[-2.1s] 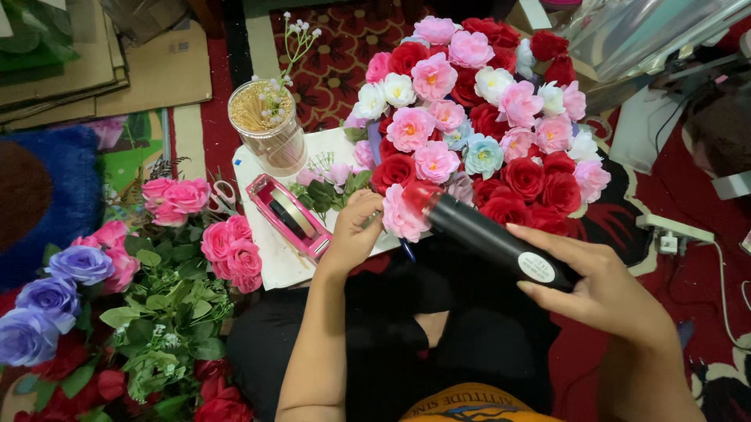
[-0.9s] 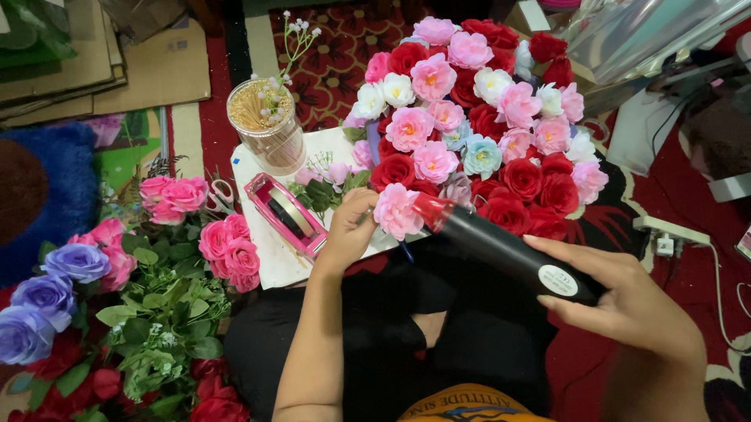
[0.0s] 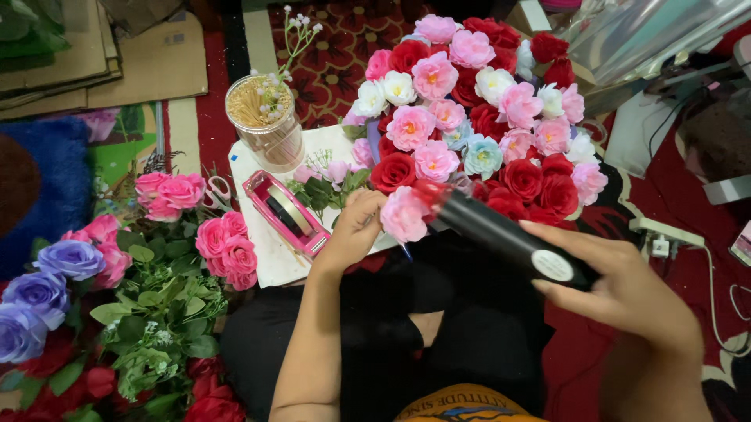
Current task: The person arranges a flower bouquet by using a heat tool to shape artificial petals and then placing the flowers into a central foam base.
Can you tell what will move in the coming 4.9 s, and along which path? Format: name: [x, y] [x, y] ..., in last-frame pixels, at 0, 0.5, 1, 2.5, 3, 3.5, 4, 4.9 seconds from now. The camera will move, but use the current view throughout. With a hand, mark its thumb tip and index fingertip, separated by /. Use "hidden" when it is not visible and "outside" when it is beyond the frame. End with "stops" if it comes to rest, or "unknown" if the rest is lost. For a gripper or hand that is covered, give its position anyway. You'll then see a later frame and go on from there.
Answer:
black heat tool with red tip: [505, 237] [498, 240] [516, 237] [510, 245] [515, 259] [531, 232] [494, 233] [491, 229]
light pink artificial flower: [404, 215] [401, 212] [395, 198] [395, 207] [391, 203] [390, 199] [400, 208] [401, 210]
left hand: [388, 210]/[396, 220] [389, 209]/[403, 208] [384, 208]/[396, 191] [384, 208]/[392, 198] [375, 201]/[381, 199] [371, 198]/[376, 191] [380, 202]/[384, 205] [379, 206]/[387, 203]
right hand: [541, 289]/[525, 229] [537, 291]/[517, 229] [556, 289]/[538, 229] [550, 298]/[531, 236] [555, 313]/[531, 251] [561, 292]/[554, 226] [526, 285]/[512, 224] [527, 280]/[509, 220]

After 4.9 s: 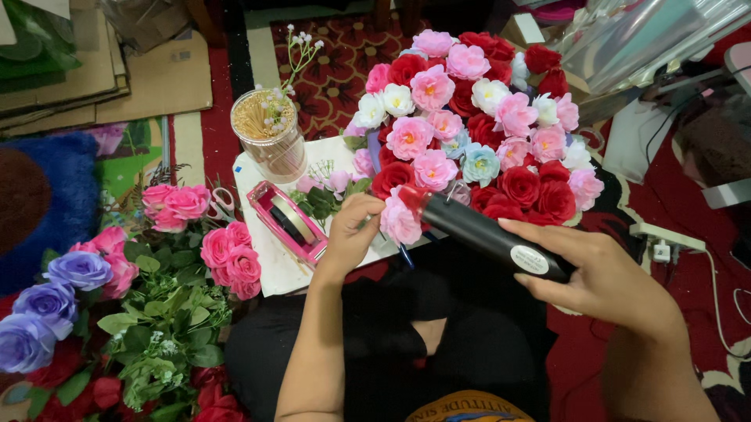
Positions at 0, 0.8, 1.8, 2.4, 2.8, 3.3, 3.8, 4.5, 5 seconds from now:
black heat tool with red tip: [487, 234] [503, 217] [483, 264] [511, 287] [582, 273] [608, 284] [507, 275] [517, 269] [515, 261]
light pink artificial flower: [400, 218] [393, 210] [392, 206] [393, 232] [413, 247] [436, 258] [403, 260] [457, 251] [455, 249]
left hand: [378, 214]/[386, 211] [382, 210]/[391, 195] [376, 216]/[387, 204] [390, 232]/[389, 221] [420, 253]/[410, 237] [448, 266]/[436, 240] [413, 258]/[408, 244] [460, 251]/[460, 244] [454, 243]/[457, 241]
right hand: [523, 283]/[504, 225] [538, 272]/[523, 209] [524, 311]/[495, 252] [555, 335]/[533, 275] [635, 375]/[596, 273] [640, 368]/[625, 286] [527, 309]/[528, 272] [533, 302]/[537, 259] [527, 286]/[539, 253]

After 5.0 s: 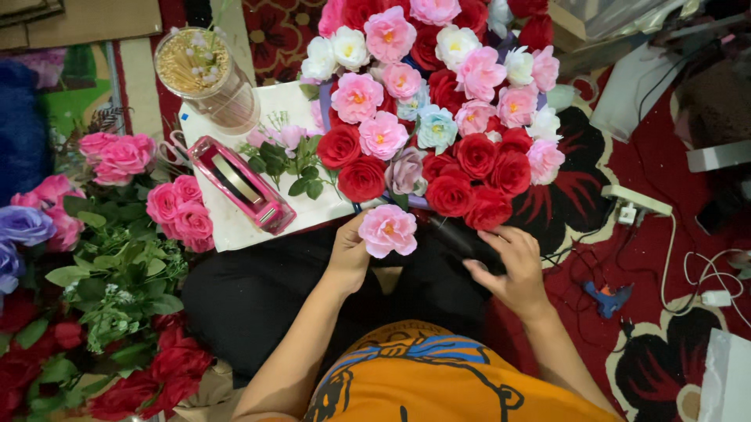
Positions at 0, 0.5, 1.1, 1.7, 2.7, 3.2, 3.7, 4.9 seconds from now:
black heat tool with red tip: [458, 238] hidden hidden hidden hidden hidden [431, 230] hidden
light pink artificial flower: [388, 231] [384, 231] [387, 234] [365, 216] [356, 216] [365, 216] [360, 215] [386, 225]
left hand: [389, 225]/[392, 222] [382, 224]/[391, 226] [382, 225]/[393, 225] [370, 228]/[325, 190] [358, 226]/[337, 190] [353, 225]/[349, 196] [350, 219]/[340, 192] [375, 230]/[371, 201]
right hand: [466, 262]/[480, 232] [384, 258]/[381, 227] [384, 250]/[366, 207] [390, 197]/[387, 176] [364, 201]/[362, 185] [374, 192]/[366, 180] [430, 262]/[439, 248] [452, 283]/[449, 264]

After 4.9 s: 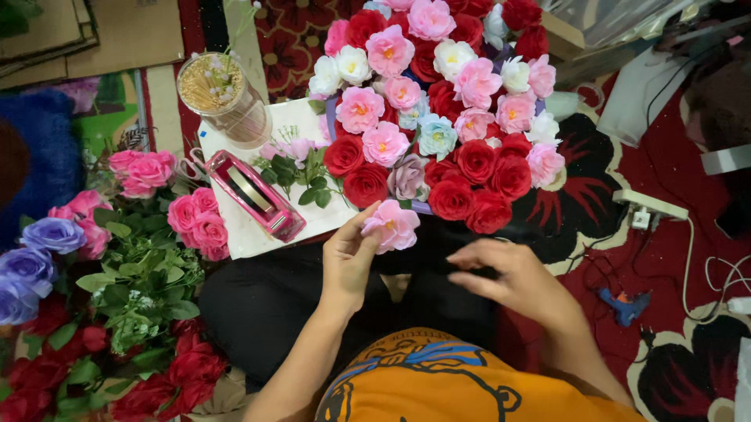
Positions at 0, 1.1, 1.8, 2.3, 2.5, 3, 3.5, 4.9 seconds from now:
light pink artificial flower: [391, 226] [374, 239] [371, 242] [364, 237] [372, 231] [369, 237] [368, 232] [360, 230]
left hand: [380, 231]/[376, 203] [369, 234]/[378, 239] [371, 231]/[376, 240] [375, 230]/[374, 238] [370, 229]/[371, 235] [371, 230]/[371, 230] [369, 230]/[370, 235] [358, 233]/[358, 245]
right hand: [455, 281]/[452, 262] [364, 255]/[351, 228] [346, 283]/[332, 214] [351, 249]/[343, 227] [356, 285]/[347, 199] [348, 288]/[336, 202] [363, 223]/[353, 202] [483, 246]/[486, 221]

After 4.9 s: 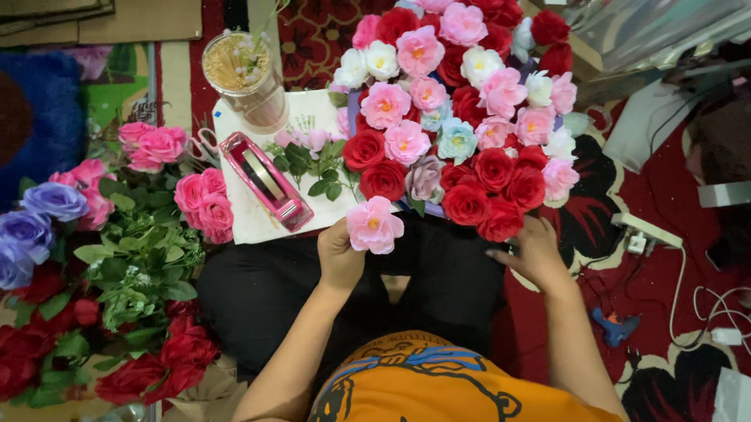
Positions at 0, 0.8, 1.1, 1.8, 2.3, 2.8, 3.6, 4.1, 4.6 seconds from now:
black heat tool with red tip: hidden [520, 200] [370, 241] [365, 216] [342, 281] [347, 281] [348, 262] [357, 244] [350, 245]
light pink artificial flower: [374, 225] [309, 198] [279, 203] [299, 214] [304, 222] [299, 228] [313, 223] [305, 224] [300, 223]
left hand: [371, 228]/[371, 240] [320, 202]/[305, 181] [294, 201]/[276, 184] [300, 214]/[297, 206] [314, 223]/[309, 210] [313, 229]/[306, 218] [325, 227]/[318, 216] [317, 226]/[307, 209] [314, 227]/[305, 210]
right hand: [489, 254]/[494, 230] [517, 234]/[526, 198] [393, 269]/[383, 230] [381, 236]/[376, 204] [358, 290]/[347, 267] [364, 294]/[348, 270] [367, 283]/[357, 248] [352, 265]/[362, 227] [350, 258]/[348, 235]

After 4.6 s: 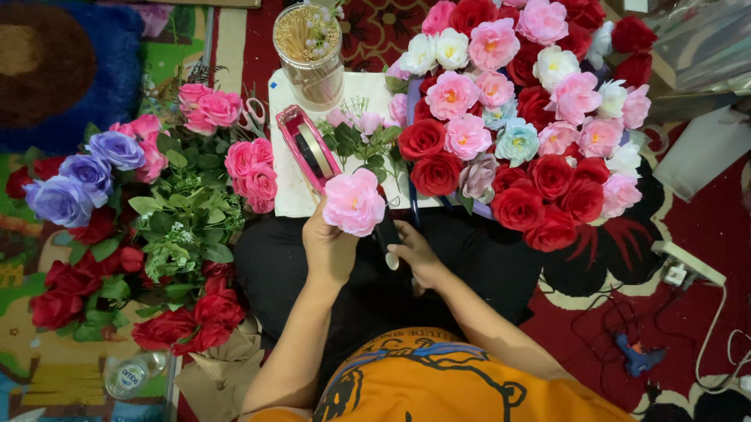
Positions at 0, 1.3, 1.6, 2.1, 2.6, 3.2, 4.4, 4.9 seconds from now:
black heat tool with red tip: [387, 232] [390, 226] [392, 227] [392, 232] [391, 239] hidden [487, 240] [487, 240]
light pink artificial flower: [353, 202] [350, 202] [350, 203] [350, 204] [355, 204] [406, 234] [647, 182] outside
left hand: [366, 208]/[361, 189] [365, 213]/[355, 188] [365, 215]/[354, 189] [363, 215]/[354, 191] [368, 216]/[360, 194] [404, 221]/[404, 227] [485, 224]/[483, 179] [465, 209]/[473, 190]
right hand: [386, 245]/[386, 222] [383, 241]/[392, 219] [379, 240]/[391, 214] [379, 243]/[393, 218] [378, 252]/[394, 218] [392, 248]/[388, 218] [620, 198]/[621, 173] [681, 13]/outside

